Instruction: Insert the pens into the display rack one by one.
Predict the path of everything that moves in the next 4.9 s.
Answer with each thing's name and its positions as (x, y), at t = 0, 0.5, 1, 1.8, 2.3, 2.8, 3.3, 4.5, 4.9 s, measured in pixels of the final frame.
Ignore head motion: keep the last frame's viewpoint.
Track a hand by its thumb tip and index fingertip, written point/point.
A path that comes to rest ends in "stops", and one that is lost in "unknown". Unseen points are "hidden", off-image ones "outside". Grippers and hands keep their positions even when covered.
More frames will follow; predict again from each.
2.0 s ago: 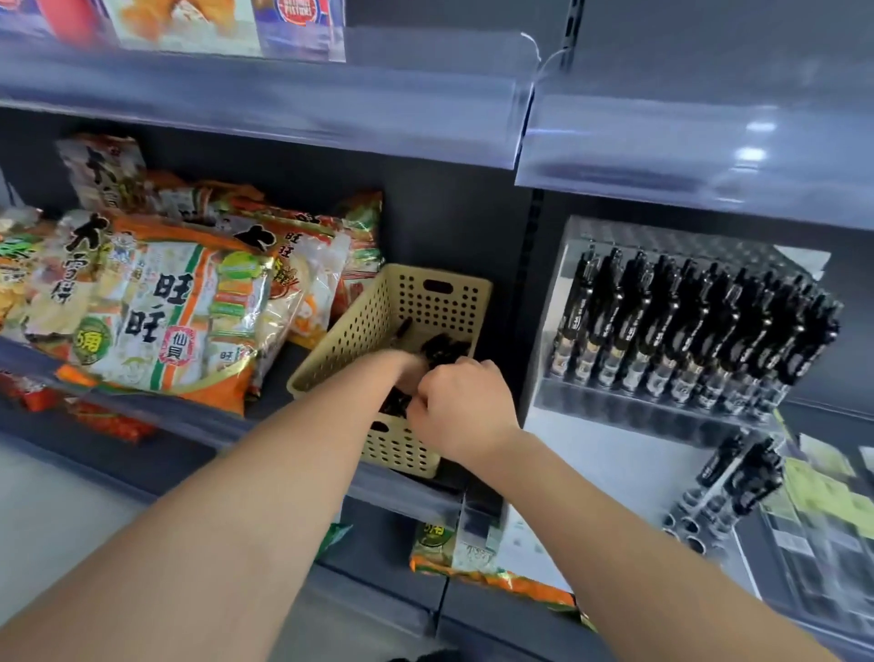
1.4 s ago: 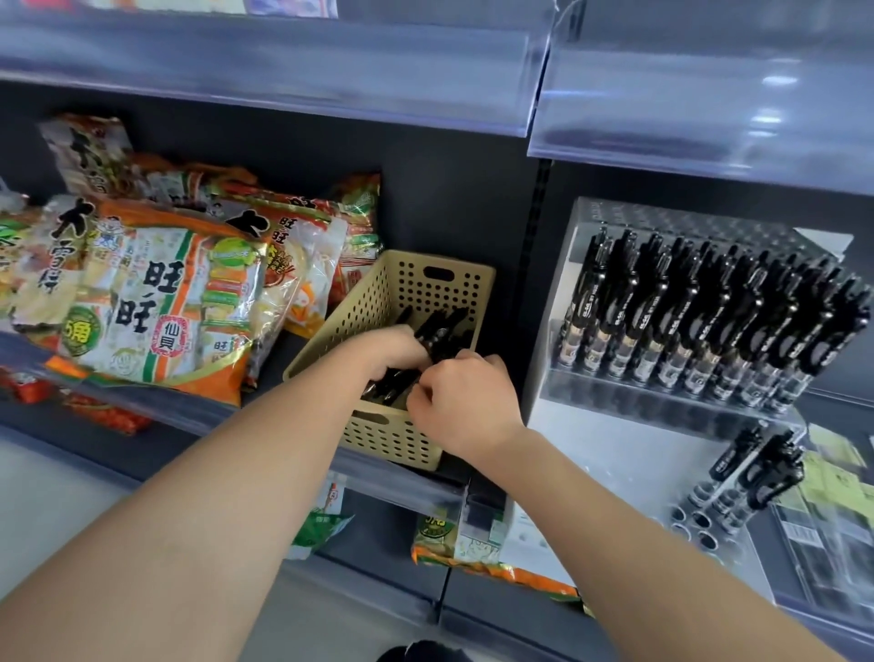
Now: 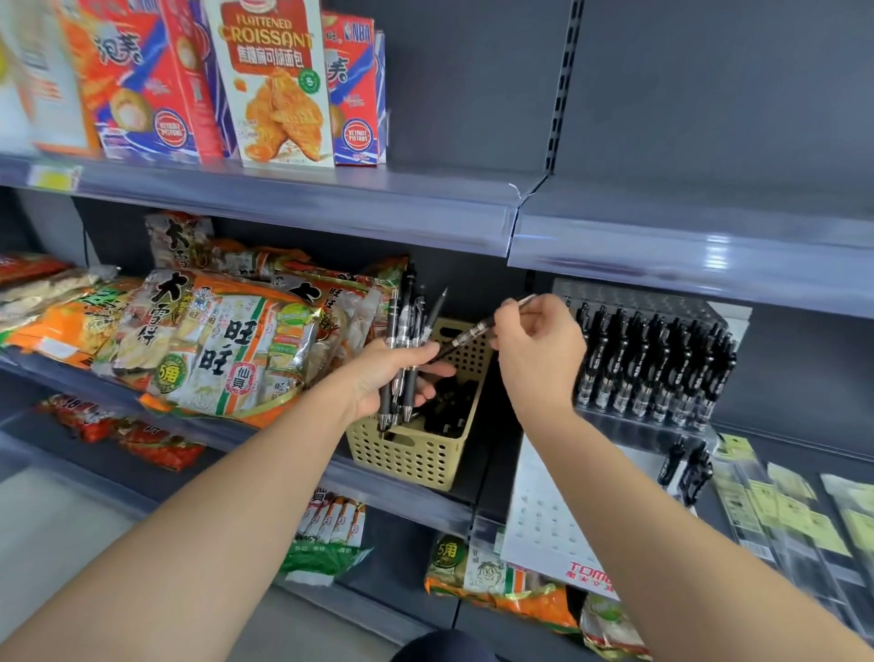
bunch of black pens: (404, 348) (438, 346) (518, 380) (574, 428) (576, 433) (580, 436) (568, 437) (549, 454) (547, 453)
black gel pen: (478, 330) (508, 386) (589, 445) (656, 460) (649, 477) (647, 474) hidden hidden hidden
black gel pen: hidden hidden hidden hidden hidden (612, 432) (610, 455) (630, 458) (633, 467)
black gel pen: hidden hidden hidden hidden hidden hidden (595, 406) (604, 435) (611, 440)
left hand: (441, 350)/(441, 356) (479, 352)/(476, 333) (565, 388)/(533, 378) (612, 427)/(601, 438) (616, 437)/(603, 446) (621, 448)/(608, 457) (629, 459)/(601, 446) (591, 451)/(587, 456) (582, 451)/(591, 449)
right hand: (506, 300)/(508, 317) (526, 389)/(527, 397) (578, 418)/(589, 417) (664, 433)/(668, 443) (659, 468)/(663, 487) (653, 464)/(659, 484) (609, 433)/(628, 455) (635, 432)/(647, 452) (640, 457)/(661, 497)

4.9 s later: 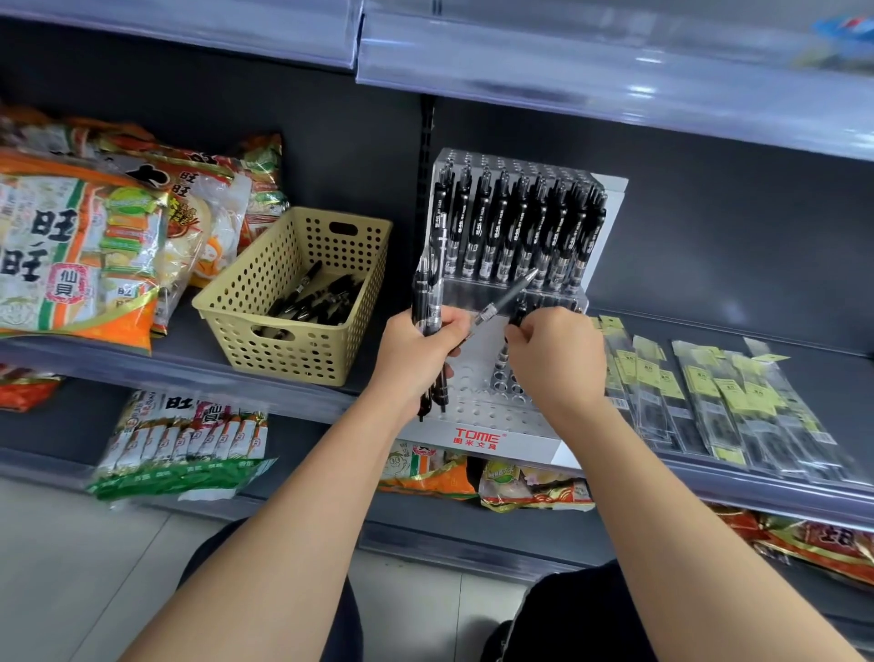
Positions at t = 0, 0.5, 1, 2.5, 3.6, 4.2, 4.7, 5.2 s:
bunch of black pens: (430, 328) (422, 313) (409, 306) (399, 293) (382, 314) (394, 316) (390, 308) (391, 307)
black gel pen: (492, 308) (478, 313) (465, 311) (493, 337) hidden hidden hidden hidden
black gel pen: hidden hidden hidden (435, 320) (455, 278) (485, 320) (481, 313) (473, 342)
left hand: (465, 322)/(472, 318) (466, 329)/(460, 317) (455, 311)/(458, 292) (428, 271)/(442, 272) (409, 273)/(432, 296) (406, 279)/(415, 297) (400, 274)/(408, 287) (401, 277)/(409, 285)
right hand: (520, 325)/(535, 357) (488, 316)/(487, 302) (470, 309)/(471, 309) (504, 329)/(508, 350) (456, 290)/(464, 294) (492, 280)/(504, 314) (487, 280)/(495, 308) (477, 307)/(501, 339)

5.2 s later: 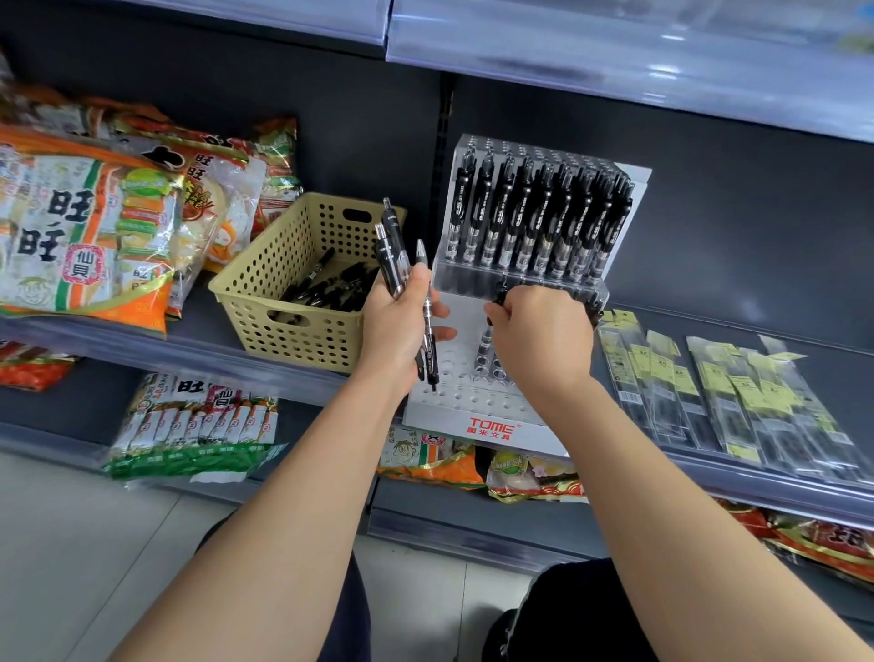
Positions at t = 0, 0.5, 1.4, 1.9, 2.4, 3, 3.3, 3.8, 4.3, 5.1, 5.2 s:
bunch of black pens: (408, 295) (409, 296) (392, 304) (389, 281) (392, 279) (396, 277) (397, 278) (411, 313) (408, 304) (385, 291) (387, 291)
black gel pen: hidden hidden (462, 268) (488, 282) (479, 305) (473, 326) (472, 327) hidden hidden hidden hidden
black gel pen: hidden hidden hidden hidden hidden hidden hidden (442, 296) (462, 273) (460, 308) (458, 316)
left hand: (420, 265)/(426, 273) (421, 266)/(428, 276) (412, 270)/(429, 283) (404, 260)/(426, 269) (409, 260)/(429, 267) (412, 261)/(432, 268) (416, 264)/(434, 271) (449, 290)/(464, 288) (439, 277)/(459, 266) (401, 249)/(414, 265) (396, 248)/(410, 268)
right hand: (495, 296)/(520, 329) (500, 303)/(515, 330) (463, 272)/(467, 274) (495, 266)/(497, 269) (492, 290)/(499, 306) (494, 306)/(501, 329) (487, 309)/(497, 332) (466, 253)/(454, 251) (470, 241)/(479, 280) (459, 276)/(476, 301) (454, 290)/(474, 316)

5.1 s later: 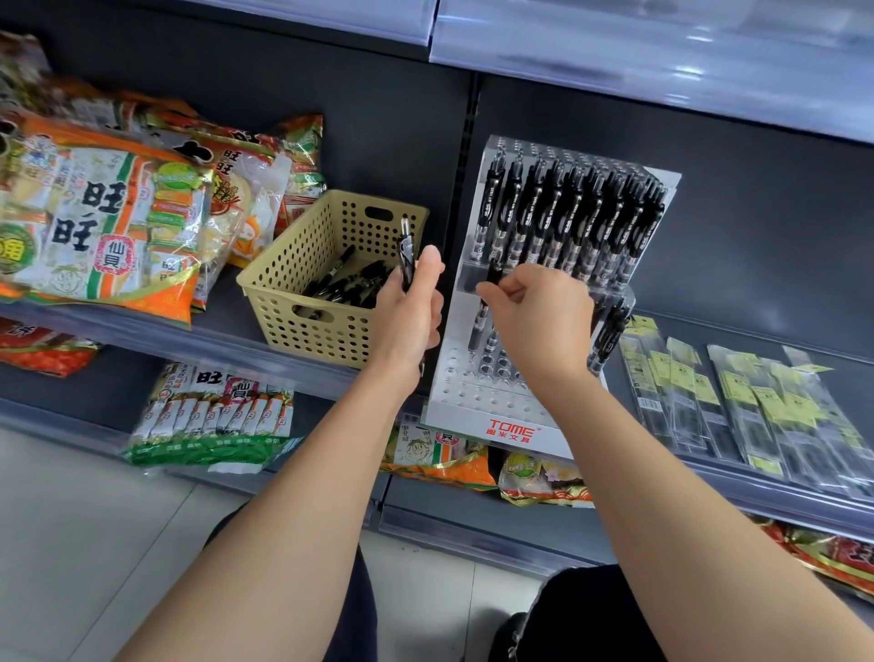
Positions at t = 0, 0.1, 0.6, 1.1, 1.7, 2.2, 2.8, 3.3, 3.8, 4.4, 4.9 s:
bunch of black pens: (411, 289) (413, 290) (411, 291) (433, 284) (457, 288) (472, 287) (469, 292) (464, 311) (474, 295) stops
left hand: (430, 248)/(440, 265) (425, 247)/(436, 267) (422, 280)/(424, 287) (438, 261)/(453, 255) (465, 278)/(479, 272) (446, 287)/(451, 274) (429, 296)/(435, 290) (425, 295)/(431, 288) (375, 238)/(390, 236) (365, 282)/(349, 275) (365, 272)/(355, 277)
right hand: (485, 277)/(501, 302) (480, 290)/(499, 317) (483, 294)/(506, 320) (474, 298)/(490, 337) (445, 257)/(453, 262) (478, 239)/(489, 260) (472, 254)/(482, 276) (462, 287)/(489, 324) (401, 285)/(402, 292) (388, 282)/(386, 300) (388, 281)/(382, 296)

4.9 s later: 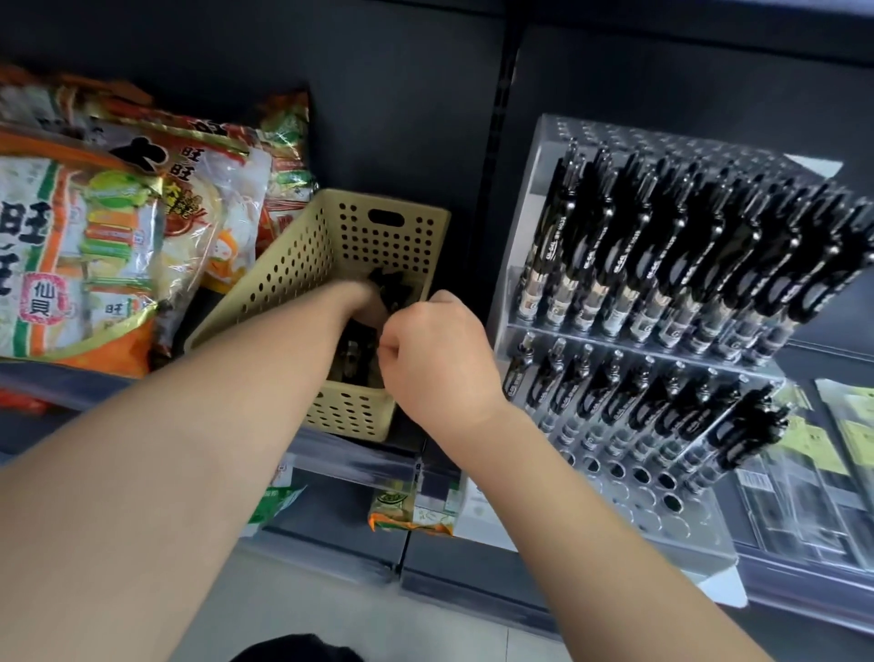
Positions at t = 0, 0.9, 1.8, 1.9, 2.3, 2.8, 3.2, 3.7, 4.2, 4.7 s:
bunch of black pens: (371, 321) (342, 203) (282, 168) (267, 176) (291, 191) (452, 307) (607, 387) (591, 387) (588, 425) (594, 435)
black gel pen: hidden hidden (347, 230) (368, 236) (450, 206) (592, 289) (735, 349) outside (798, 446) (726, 446)
left hand: (370, 300)/(358, 303) (384, 199)/(380, 202) (333, 137)/(326, 156) (301, 138)/(300, 152) (351, 152)/(342, 187) (525, 291)/(511, 342) (690, 365)/(647, 377) (653, 389)/(551, 362) (638, 422)/(589, 395) (637, 422)/(613, 424)
right hand: (397, 336)/(389, 359) (371, 341)/(378, 344) (383, 265)/(379, 274) (408, 264)/(404, 268) (526, 134)/(522, 181) (720, 185)/(698, 180) (835, 293)/(812, 280) outside (825, 397)/(826, 392) (749, 421)/(744, 415)

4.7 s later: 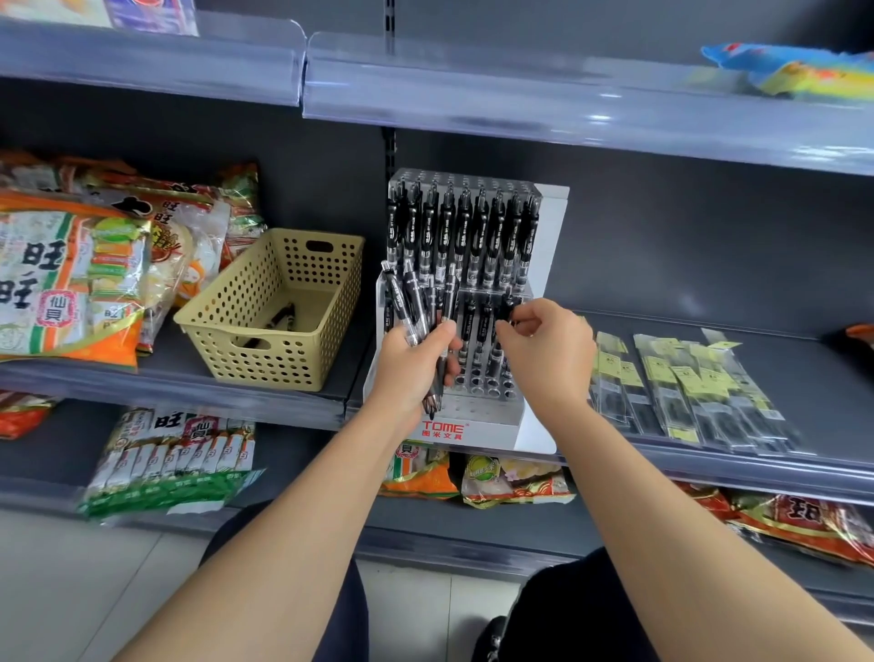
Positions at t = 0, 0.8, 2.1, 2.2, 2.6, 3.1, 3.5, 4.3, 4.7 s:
bunch of black pens: (426, 332) (422, 335) (398, 326) (397, 328) (394, 325) (398, 319) (392, 316) (396, 313) (398, 318)
black gel pen: hidden (458, 335) (485, 331) (484, 338) (482, 347) hidden hidden hidden hidden
black gel pen: hidden hidden (425, 352) (425, 353) (428, 355) (441, 360) (447, 341) (468, 346) hidden
left hand: (450, 324)/(444, 331) (463, 331)/(452, 328) (430, 319)/(421, 318) (428, 319)/(421, 317) (424, 318)/(425, 318) (439, 320)/(439, 322) (429, 310)/(427, 327) (410, 308)/(407, 314) (419, 313)/(425, 321)
right hand: (509, 317)/(509, 316) (487, 314)/(492, 348) (488, 292)/(498, 307) (482, 304)/(492, 321) (484, 309)/(506, 345) (464, 308)/(481, 341) (469, 284)/(473, 299) (467, 314)/(480, 342) (461, 318)/(481, 345)

